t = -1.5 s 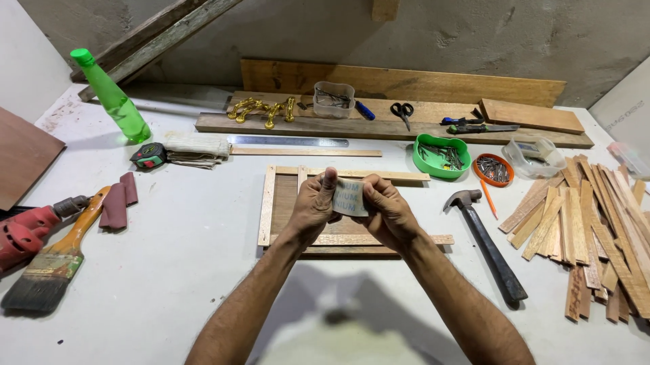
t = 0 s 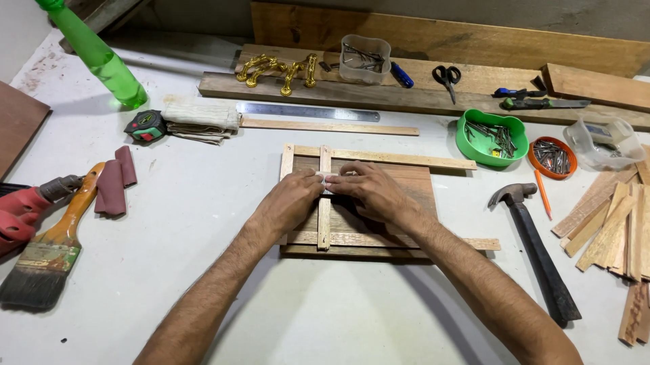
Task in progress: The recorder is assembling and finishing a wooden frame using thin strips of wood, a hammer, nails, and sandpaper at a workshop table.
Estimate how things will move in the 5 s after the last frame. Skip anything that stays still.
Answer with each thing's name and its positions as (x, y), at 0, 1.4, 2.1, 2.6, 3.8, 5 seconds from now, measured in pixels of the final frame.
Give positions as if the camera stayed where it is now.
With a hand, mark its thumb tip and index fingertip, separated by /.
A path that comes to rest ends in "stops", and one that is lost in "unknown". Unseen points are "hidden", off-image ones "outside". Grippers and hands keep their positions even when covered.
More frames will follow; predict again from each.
piece of sandpaper with grey printed back: (325, 182) (323, 174) (327, 184) (327, 200) (324, 209) (325, 184)
left hand: (311, 191)/(320, 186) (310, 181)/(317, 179) (310, 188)/(317, 191) (311, 208)/(321, 201) (308, 217)/(314, 218) (310, 192)/(314, 192)
right hand: (357, 208)/(326, 185) (357, 197)/(327, 177) (349, 202)/(330, 186) (341, 220)/(331, 200) (340, 229)/(330, 211) (347, 205)/(330, 187)

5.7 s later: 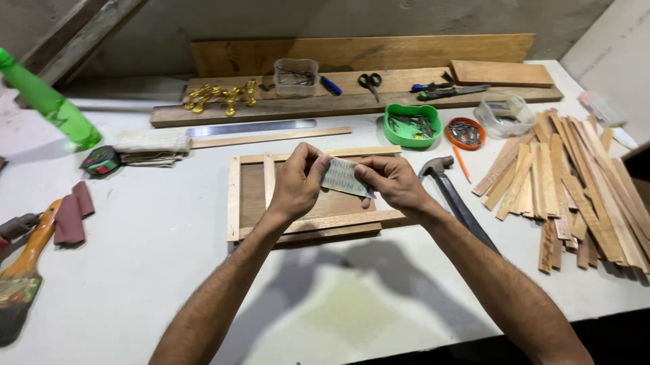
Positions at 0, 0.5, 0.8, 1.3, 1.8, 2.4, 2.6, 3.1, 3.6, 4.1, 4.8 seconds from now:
piece of sandpaper with grey printed back: (345, 177) (440, 181) (475, 177) (469, 190) stops
left hand: (331, 158)/(325, 166) (441, 152)/(437, 152) (476, 162)/(471, 146) (464, 178)/(459, 169) (431, 160)/(430, 146) (300, 168)/(291, 155) (264, 183)/(255, 168) (262, 219)/(245, 175) (265, 225)/(251, 180) (251, 195)/(238, 173) (232, 187)/(228, 192)
right hand: (358, 171)/(347, 175) (459, 178)/(452, 182) (489, 176)/(484, 179) (485, 188)/(490, 182) (453, 160)/(457, 152) (332, 165)/(336, 160) (303, 181)/(311, 176) (281, 208)/(272, 164) (278, 212)/(271, 168) (279, 213)/(273, 172) (280, 212)/(275, 173)

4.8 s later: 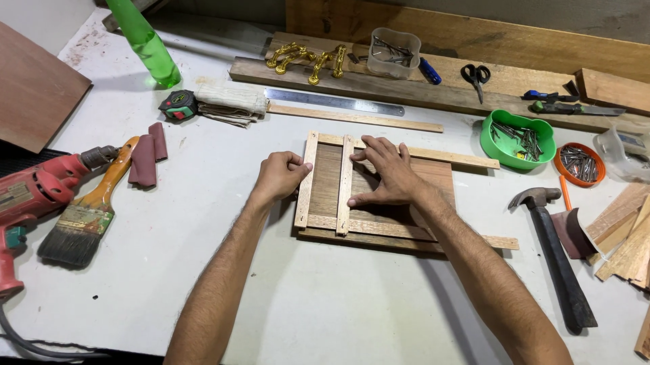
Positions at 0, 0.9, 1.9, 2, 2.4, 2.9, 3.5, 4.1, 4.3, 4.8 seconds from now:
claw hammer with black handle: (554, 253) (554, 253) (549, 239) (559, 233) (484, 190) (398, 166) (390, 156) (432, 175) (482, 188) (574, 275)
left hand: (309, 167)/(303, 170) (342, 152)/(334, 147) (505, 197)/(497, 186) (499, 188)/(495, 175) (385, 169)/(378, 155) (340, 177)/(337, 168) (342, 177)/(341, 168) (337, 169)/(337, 171) (378, 172)/(369, 159) (526, 243)/(535, 208)
right hand: (353, 206)/(355, 161) (389, 193)/(400, 158) (542, 236)/(556, 225) (549, 219)/(566, 217) (471, 166)/(475, 162) (379, 152)/(382, 137) (371, 138)/(374, 125) (416, 158)/(419, 146) (466, 182)/(474, 169) (547, 262)/(560, 252)

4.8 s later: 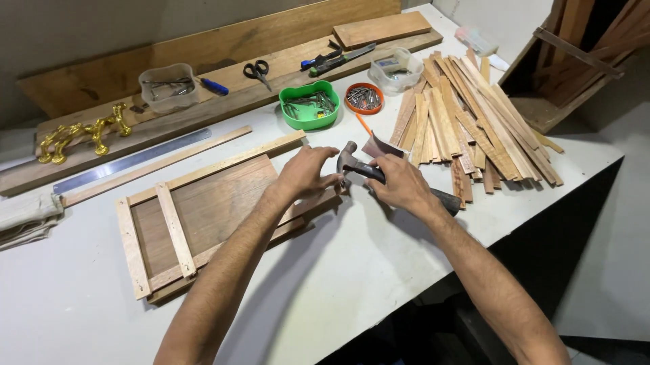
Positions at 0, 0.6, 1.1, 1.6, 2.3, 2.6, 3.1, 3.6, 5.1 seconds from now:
claw hammer with black handle: (391, 180) (403, 193) stops
left hand: (344, 180)/(336, 150) (347, 151)/(341, 140) (345, 105)/(346, 97) (331, 103)/(340, 98) (330, 94)/(329, 84) (239, 129)/(240, 128) (104, 225)/(104, 226) (127, 243)/(121, 246) (291, 163)/(280, 157)
right hand: (368, 183)/(373, 170) (385, 152)/(389, 148) (375, 105)/(376, 103) (366, 105)/(366, 107) (337, 96)/(336, 104) (252, 130)/(252, 139) (118, 213)/(131, 223) (164, 249)/(163, 236) (293, 161)/(290, 160)

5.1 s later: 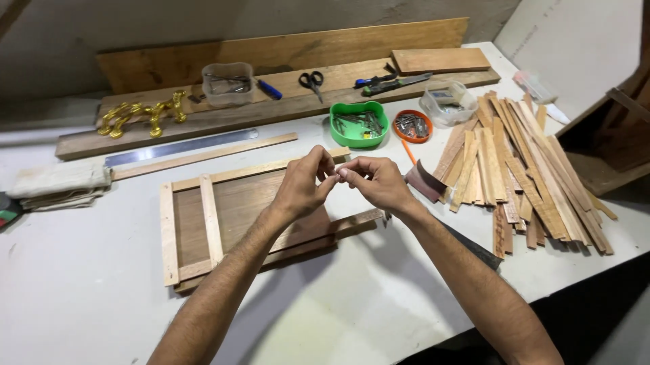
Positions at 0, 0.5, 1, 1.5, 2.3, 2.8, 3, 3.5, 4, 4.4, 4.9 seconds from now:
claw hammer with black handle: (455, 238) (455, 238) (455, 238) (455, 238) (455, 238) (455, 238) (455, 238) (427, 222) (417, 189) (378, 180) (293, 180)
dark reddish-brown wood strip: hidden hidden hidden hidden hidden (486, 158) (465, 152) (375, 143) (320, 147) (242, 166) (176, 192)
left hand: (339, 175)/(329, 167) (404, 141)/(399, 133) (408, 125)/(406, 113) (464, 143)/(460, 130) (461, 180)/(466, 164) (469, 170)/(467, 153) (465, 151)/(455, 137) (382, 128)/(379, 124) (322, 131)/(326, 132) (263, 141)/(261, 155) (203, 161)/(203, 178)
right hand: (341, 173)/(337, 172) (412, 132)/(410, 136) (428, 118)/(425, 115) (500, 137)/(498, 129) (481, 187)/(488, 180) (496, 190)/(491, 185) (477, 188)/(471, 185) (399, 209)/(404, 192) (408, 188)/(408, 176) (355, 143)/(355, 157) (259, 136)/(268, 156)

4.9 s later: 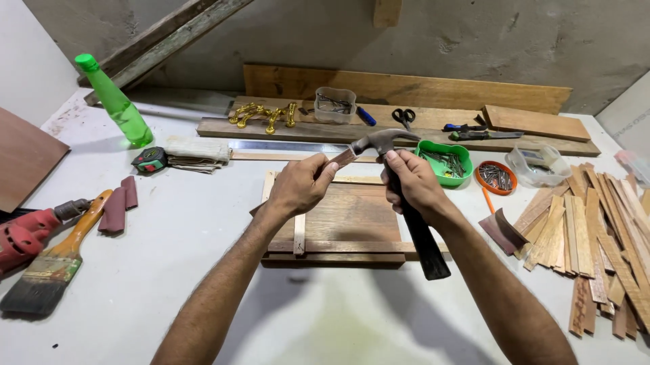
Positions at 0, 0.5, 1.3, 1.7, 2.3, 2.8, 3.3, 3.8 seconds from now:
claw hammer with black handle: (406, 198) (415, 206) (507, 250) (508, 282) stops
dark reddish-brown wood strip: (305, 182) (308, 183) (442, 196) (500, 216) (603, 256) hidden hidden hidden
pale wood strip: hidden hidden hidden hidden (611, 232) (611, 232) (638, 250) (639, 234)
left hand: (334, 163)/(326, 177) (342, 166)/(334, 178) (465, 195)/(451, 197) (510, 214)/(506, 209) (607, 235)/(594, 234) (601, 251)/(589, 242) (595, 257)/(584, 253) (602, 242)/(591, 237)
right hand: (390, 153)/(390, 172) (397, 161)/(395, 179) (491, 236)/(502, 233) (507, 249)/(510, 248) (608, 262)/(602, 258) (605, 280)/(622, 278) (610, 290)/(617, 301) (616, 278)/(615, 279)

